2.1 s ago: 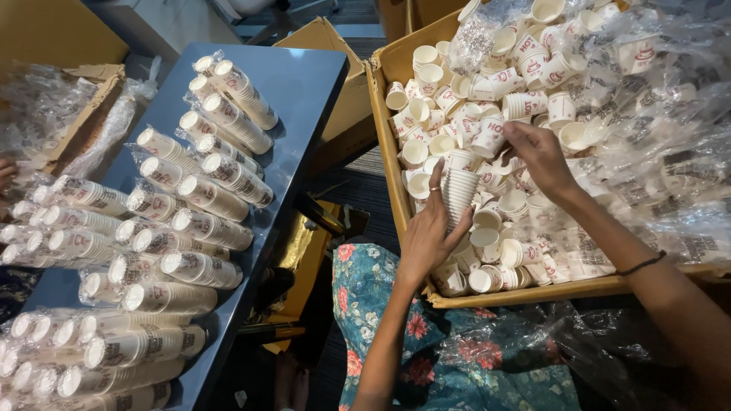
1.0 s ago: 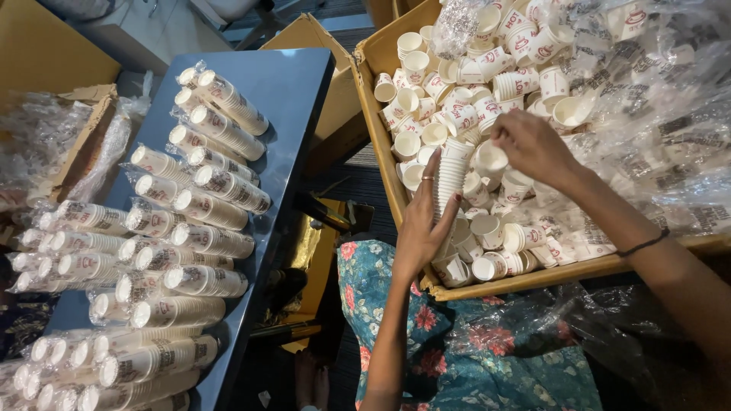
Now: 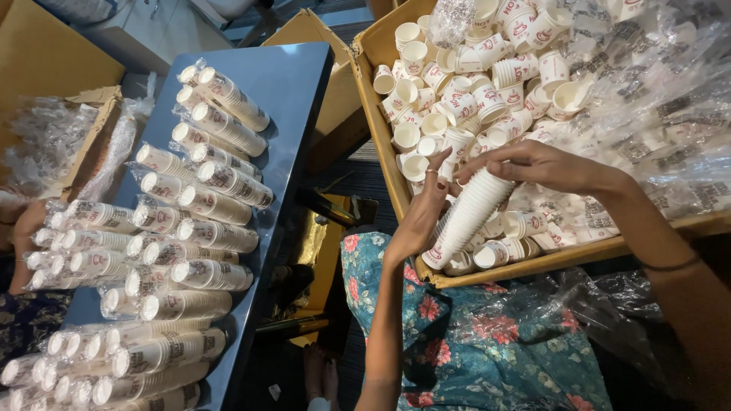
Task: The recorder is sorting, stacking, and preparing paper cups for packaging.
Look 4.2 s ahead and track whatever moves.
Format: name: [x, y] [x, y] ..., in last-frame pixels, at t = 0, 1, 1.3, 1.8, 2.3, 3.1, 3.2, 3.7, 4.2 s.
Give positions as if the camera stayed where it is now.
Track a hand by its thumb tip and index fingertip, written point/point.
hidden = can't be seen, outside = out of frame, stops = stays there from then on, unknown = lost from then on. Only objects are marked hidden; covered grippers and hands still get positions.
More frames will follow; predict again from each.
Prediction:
tall stack of white paper cups: [468, 215] [490, 247] [468, 237] [497, 287] [610, 349] [604, 336] [618, 340] [601, 353] [637, 356]
clear printed plastic sleeve: hidden hidden hidden hidden [574, 85] [586, 186] [583, 192] [574, 215] [580, 220]
white paper cup with red print: hidden [532, 235] [539, 182] hidden hidden hidden hidden hidden hidden
left hand: [441, 181]/[447, 150] [515, 237]/[515, 218] [490, 218]/[492, 207] [499, 306]/[509, 254] [568, 91]/[575, 57] [566, 233]/[569, 218] [564, 238]/[566, 226] [551, 271]/[572, 259] [541, 270]/[552, 257]
right hand: [493, 169]/[467, 175] [534, 215]/[530, 207] [571, 176]/[570, 159] [504, 292]/[471, 250] [563, 267]/[530, 232] [625, 305]/[590, 273] [646, 323]/[621, 283] [650, 323]/[629, 278] [652, 332]/[646, 270]

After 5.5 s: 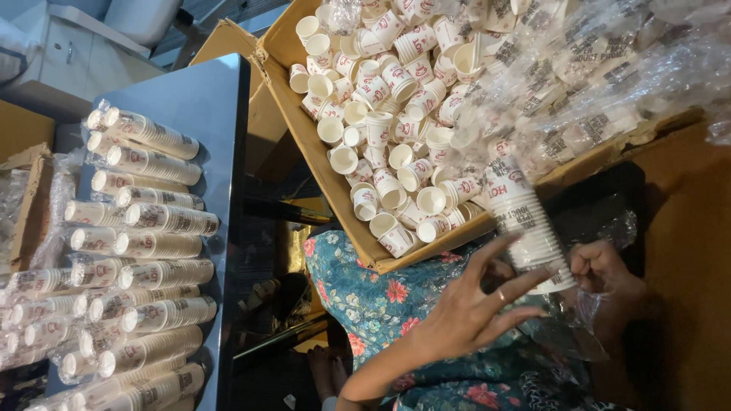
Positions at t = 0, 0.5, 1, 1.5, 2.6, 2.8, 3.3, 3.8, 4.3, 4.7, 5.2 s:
tall stack of white paper cups: [528, 228] [474, 224] [289, 291] [193, 190] [193, 187] [190, 194] [177, 192] stops
clear printed plastic sleeve: [525, 223] [472, 221] [287, 289] [193, 190] [193, 187] [190, 194] [177, 192] stops
white paper cup with red print: hidden hidden hidden hidden hidden hidden hidden hidden [428, 114] [420, 149] hidden
left hand: [542, 321]/[548, 285] [514, 266]/[527, 242] [385, 280]/[377, 258] [247, 183]/[211, 187] [248, 193]/[221, 188] [246, 193]/[239, 187] [438, 332]/[409, 307] [427, 196]/[443, 216] [408, 187]/[384, 165] [411, 190]/[391, 163] [402, 190]/[388, 160]
right hand: [586, 268]/[596, 246] [552, 293]/[561, 271] [571, 260]/[566, 241] [577, 254]/[567, 257] [566, 272]/[556, 267] [547, 276]/[541, 270] [448, 201]/[436, 194] [424, 196]/[399, 175] [440, 100]/[438, 92] [425, 148]/[421, 136] [446, 191]/[434, 166]

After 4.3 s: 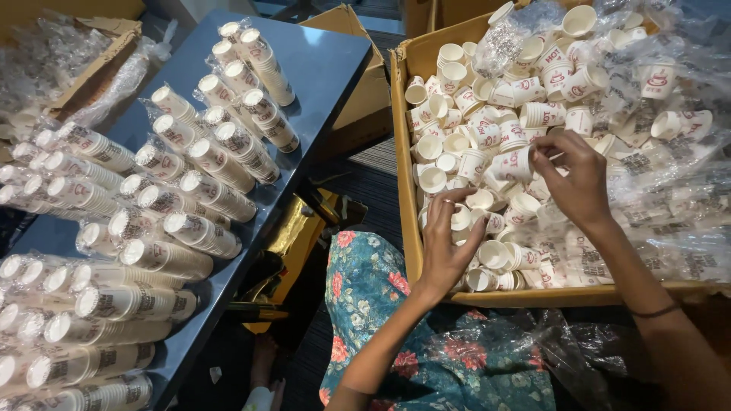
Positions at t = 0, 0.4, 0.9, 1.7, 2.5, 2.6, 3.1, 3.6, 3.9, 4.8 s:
stack of white paper cups: hidden [473, 215] [470, 216] [470, 219] [461, 222] [460, 223] [465, 220] [466, 224] stops
white paper cup with red print: [513, 164] [490, 191] hidden hidden hidden hidden hidden hidden hidden hidden
right hand: [531, 157]/[531, 149] [496, 192]/[495, 179] [488, 238]/[486, 211] [496, 235]/[498, 218] [501, 182]/[488, 170] [500, 183]/[486, 170] [494, 197]/[473, 197] [504, 243]/[490, 233] [509, 271]/[494, 253] [493, 250]/[490, 240]

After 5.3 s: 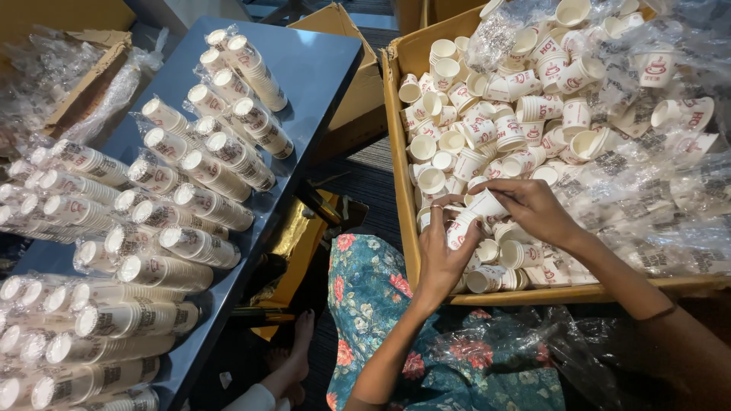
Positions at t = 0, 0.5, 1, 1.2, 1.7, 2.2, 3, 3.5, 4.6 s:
stack of white paper cups: [464, 229] [476, 233] [474, 230] [473, 228] [473, 223] [472, 223] [494, 229] [484, 227] [469, 223]
white paper cup with red print: hidden hidden hidden [533, 171] [481, 209] hidden hidden hidden hidden
white paper cup with red print: hidden hidden hidden hidden hidden hidden [601, 139] [584, 147] hidden
left hand: [478, 224]/[461, 198] [490, 229]/[476, 205] [487, 222]/[485, 204] [482, 217]/[478, 199] [478, 215]/[472, 186] [475, 212]/[475, 192] [506, 228]/[500, 188] [488, 218]/[486, 201] [473, 210]/[474, 198]
right hand: [497, 194]/[480, 185] [492, 219]/[473, 208] [547, 190]/[530, 168] [532, 183]/[540, 157] [498, 211]/[480, 210] [507, 217]/[486, 190] [498, 205]/[489, 203] [569, 156]/[601, 120] [512, 182]/[516, 146]

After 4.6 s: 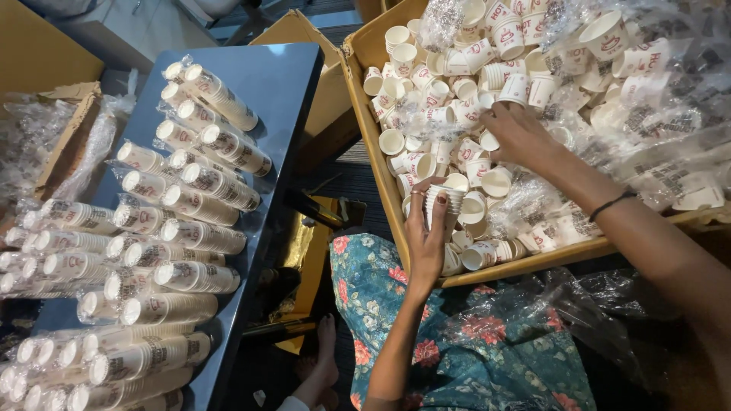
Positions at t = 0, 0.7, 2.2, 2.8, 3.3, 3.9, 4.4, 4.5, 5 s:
stack of white paper cups: [442, 209] [446, 212] [451, 216] [423, 213] [457, 215] [441, 214] [451, 210] stops
white paper cup with red print: hidden [526, 160] [461, 203] [474, 180] hidden hidden hidden hidden hidden
left hand: [442, 195]/[444, 183] [450, 201]/[450, 178] [453, 205]/[453, 182] [407, 210]/[411, 187] [454, 208]/[451, 180] [435, 204]/[439, 185] [457, 209]/[447, 174] [464, 212]/[452, 174] [460, 206]/[452, 178]
right hand: [490, 159]/[487, 123] [524, 174]/[538, 139] [480, 213]/[465, 197] [479, 209]/[481, 200] [488, 210]/[480, 195] [488, 236]/[490, 225] [494, 194]/[489, 184] [491, 200]/[484, 187] [488, 198]/[488, 181]

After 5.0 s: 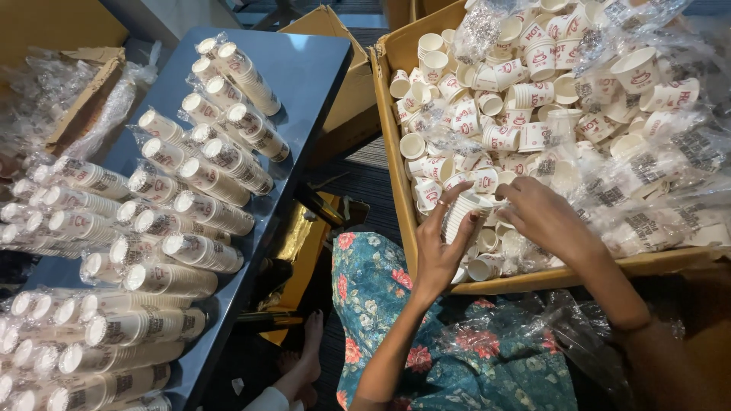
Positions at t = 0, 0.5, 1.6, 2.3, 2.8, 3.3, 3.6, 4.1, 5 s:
stack of white paper cups: [466, 217] [468, 218] [476, 223] [480, 225] [483, 224] [458, 216] [459, 216] [473, 220] [441, 213]
left hand: [475, 213]/[469, 185] [479, 213]/[472, 185] [484, 222]/[476, 187] [491, 224]/[482, 188] [497, 230]/[481, 183] [461, 216]/[442, 182] [463, 217]/[446, 182] [481, 224]/[467, 184] [451, 217]/[423, 181]
right hand: [498, 209]/[499, 192] [527, 189]/[515, 174] [507, 266]/[495, 248] [513, 224]/[515, 195] [497, 207]/[486, 183] [487, 274]/[478, 249] [489, 254]/[487, 246] [541, 177]/[540, 176] [482, 273]/[482, 253]

